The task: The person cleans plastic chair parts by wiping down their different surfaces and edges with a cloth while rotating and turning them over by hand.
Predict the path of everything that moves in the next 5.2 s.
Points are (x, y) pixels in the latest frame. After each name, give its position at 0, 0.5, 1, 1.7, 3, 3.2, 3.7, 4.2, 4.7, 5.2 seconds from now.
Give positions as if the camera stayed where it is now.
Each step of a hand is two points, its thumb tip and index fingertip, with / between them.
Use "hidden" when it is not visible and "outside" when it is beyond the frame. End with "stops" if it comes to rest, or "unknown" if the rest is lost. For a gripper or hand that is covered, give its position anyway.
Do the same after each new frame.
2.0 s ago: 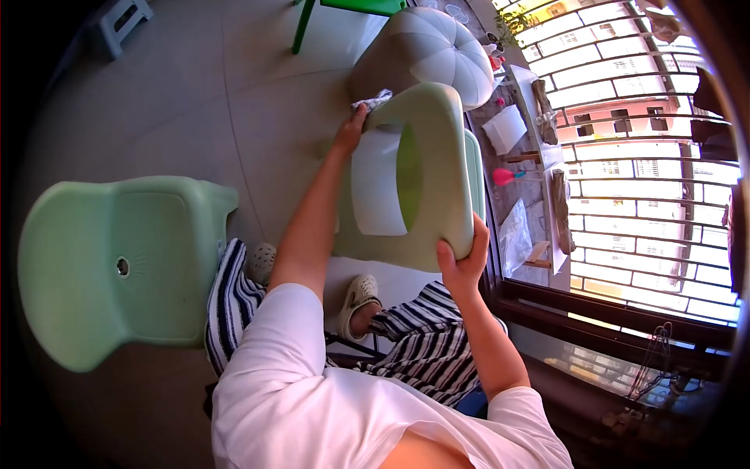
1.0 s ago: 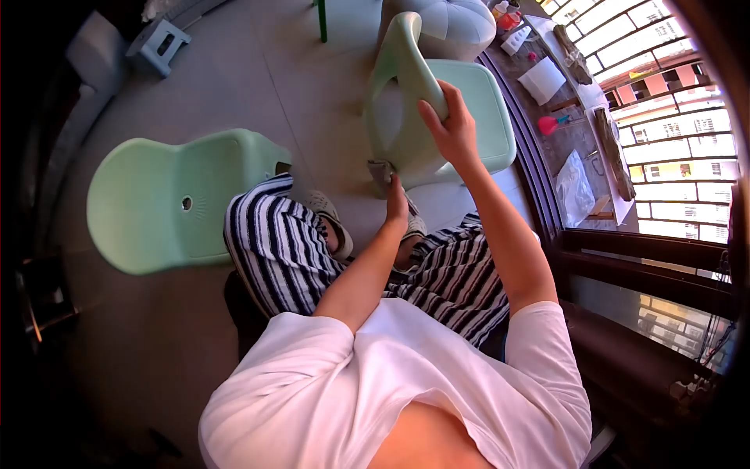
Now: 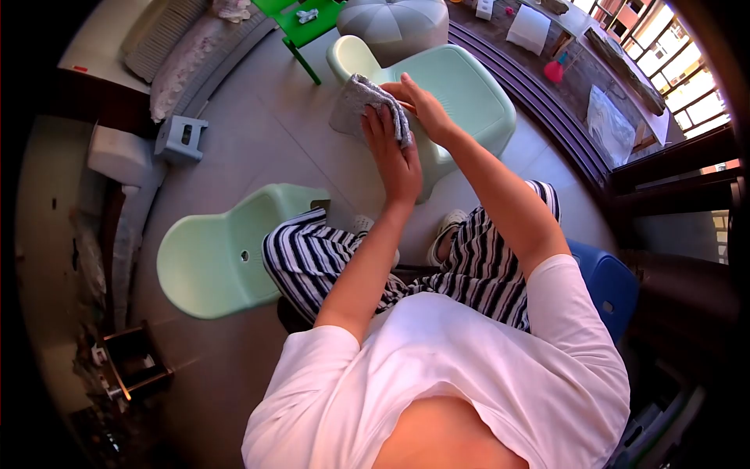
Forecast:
pale green plastic chair: (431, 101) (431, 101) (431, 101) (431, 101) (407, 94) (404, 90) (389, 82) (381, 84) stops
grey cleaning cloth: (368, 110) (373, 115) (370, 109) (416, 129) (490, 130) (465, 141) (412, 95) (461, 97) (404, 92) (469, 77)
left hand: (407, 137)/(380, 111) (409, 142)/(382, 115) (406, 143)/(391, 112) (432, 173)/(446, 152) (373, 136)/(370, 98) (369, 134)/(368, 96) (373, 135)/(367, 98) stops
right hand: (406, 75)/(378, 91) (404, 76)/(379, 88) (412, 73)/(384, 85) (453, 100)/(464, 83) (463, 122)/(474, 108) (439, 138)/(442, 124) (391, 99)/(382, 89) (444, 97)/(441, 81) (383, 97)/(376, 80) (450, 70)/(464, 54)

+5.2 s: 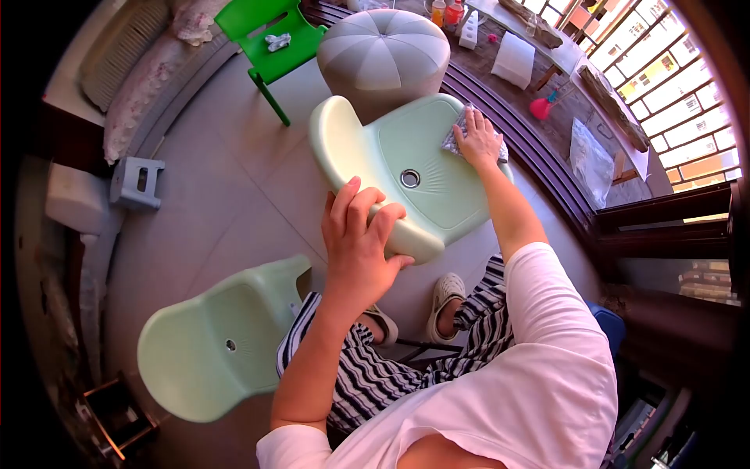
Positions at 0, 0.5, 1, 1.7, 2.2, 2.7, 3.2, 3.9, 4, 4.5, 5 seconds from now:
pale green plastic chair: (401, 176) (410, 218) (398, 238) (398, 238) (398, 238) (398, 238) (388, 210) (400, 208) (404, 213) (386, 244) (386, 239)
grey cleaning cloth: (475, 137) (476, 213) (447, 207) (442, 274) (404, 270) (417, 237) (317, 99) (379, 170) (405, 204) (284, 146) (336, 142)
left hand: (404, 259)/(403, 217) (401, 249)/(400, 206) (331, 200)/(308, 181) (418, 300)/(422, 237) (330, 229)/(376, 218) (308, 207)/(319, 196) (336, 195)/(353, 186) (325, 184)/(347, 174) (313, 187)/(340, 177) (274, 224)/(286, 201) (296, 225)/(297, 207)
right hand: (455, 128)/(470, 108) (459, 208)/(465, 190) (501, 198)/(489, 162) (424, 182)/(433, 146) (450, 260)/(428, 219) (425, 292)/(401, 259) (311, 98)/(310, 97) (389, 179)/(370, 183) (409, 216)/(390, 224) (283, 188)/(279, 149) (320, 160)/(313, 148)

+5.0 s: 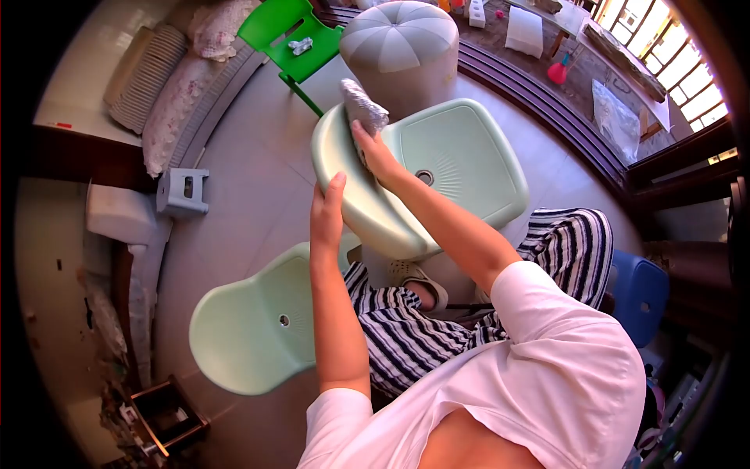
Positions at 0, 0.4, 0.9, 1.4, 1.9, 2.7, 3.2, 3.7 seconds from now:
grey cleaning cloth: (364, 110) (399, 167) (371, 109) (339, 153) (362, 205) (413, 192) (384, 139) (329, 137)
left hand: (336, 173)/(337, 166) (323, 168)/(335, 165) (315, 166)/(330, 155) (312, 164)/(330, 150) (314, 165)/(335, 154) (303, 169)/(321, 159) (320, 165)/(315, 156) (321, 164)/(315, 154)
right hand: (352, 124)/(345, 120) (387, 179)/(385, 178) (360, 127)/(353, 126) (355, 179)/(344, 179) (383, 233)/(371, 218) (407, 206)/(406, 212) (372, 156)/(368, 157) (340, 182)/(329, 151)

